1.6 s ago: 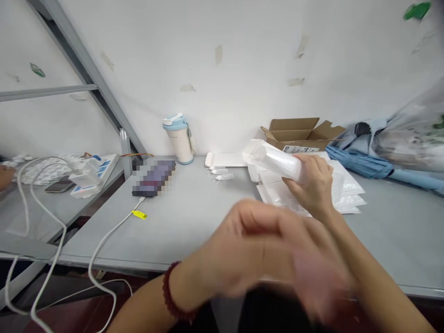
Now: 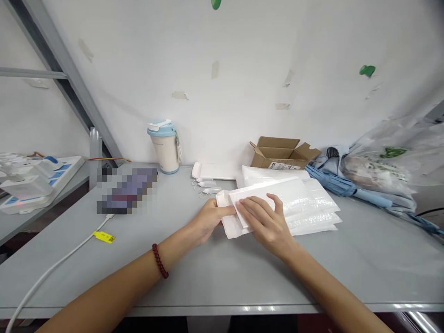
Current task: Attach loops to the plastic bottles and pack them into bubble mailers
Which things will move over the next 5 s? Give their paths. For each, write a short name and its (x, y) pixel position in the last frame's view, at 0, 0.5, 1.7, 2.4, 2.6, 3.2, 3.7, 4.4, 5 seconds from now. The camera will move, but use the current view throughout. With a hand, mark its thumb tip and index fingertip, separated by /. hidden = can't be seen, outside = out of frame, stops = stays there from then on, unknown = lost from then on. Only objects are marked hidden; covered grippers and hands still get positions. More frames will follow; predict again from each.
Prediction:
white bubble mailer: (264, 203) (263, 204) (275, 199) (288, 189) (285, 182) (287, 175) stops
white bubble mailer: (219, 171) (219, 171) (219, 171) (219, 171) (219, 171) (225, 171) (224, 169) (233, 159) (257, 196)
left hand: (241, 207)/(241, 209) (236, 201)/(238, 204) (234, 208)/(243, 201) (262, 187)/(248, 191) (257, 179)/(252, 184) (222, 178)/(224, 179) (220, 169)/(221, 173) (217, 186)/(224, 183) (223, 193)/(222, 194)
right hand: (253, 212)/(238, 207) (253, 211)/(236, 205) (262, 209)/(256, 215) (280, 187)/(281, 178) (279, 185)/(281, 177) (274, 188)/(291, 174) (276, 187)/(301, 179) (270, 196)/(272, 181) (252, 214)/(244, 187)

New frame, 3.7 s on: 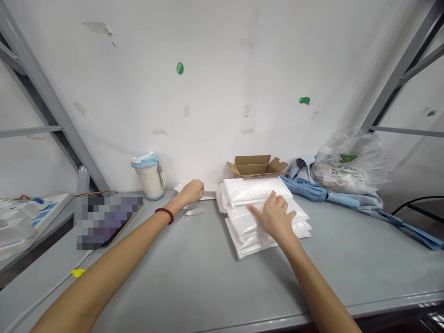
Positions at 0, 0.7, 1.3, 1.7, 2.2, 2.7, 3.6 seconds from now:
white bubble mailer: (206, 190) (203, 182) (230, 212) (244, 239) (253, 239) (254, 238) (249, 240)
small clear plastic bottle: (195, 212) hidden hidden hidden (195, 215) (205, 220) hidden
left hand: (202, 190)/(203, 194) (189, 208)/(195, 205) (198, 213)/(200, 214) (197, 214)/(194, 227) (186, 214)/(186, 218) (203, 219)/(211, 216) (182, 212)/(182, 216)
right hand: (251, 202)/(273, 191) (236, 211)/(231, 199) (228, 230)/(215, 206) (217, 248)/(209, 215) (225, 238)/(222, 206) (226, 236)/(219, 208) (224, 238)/(216, 214)

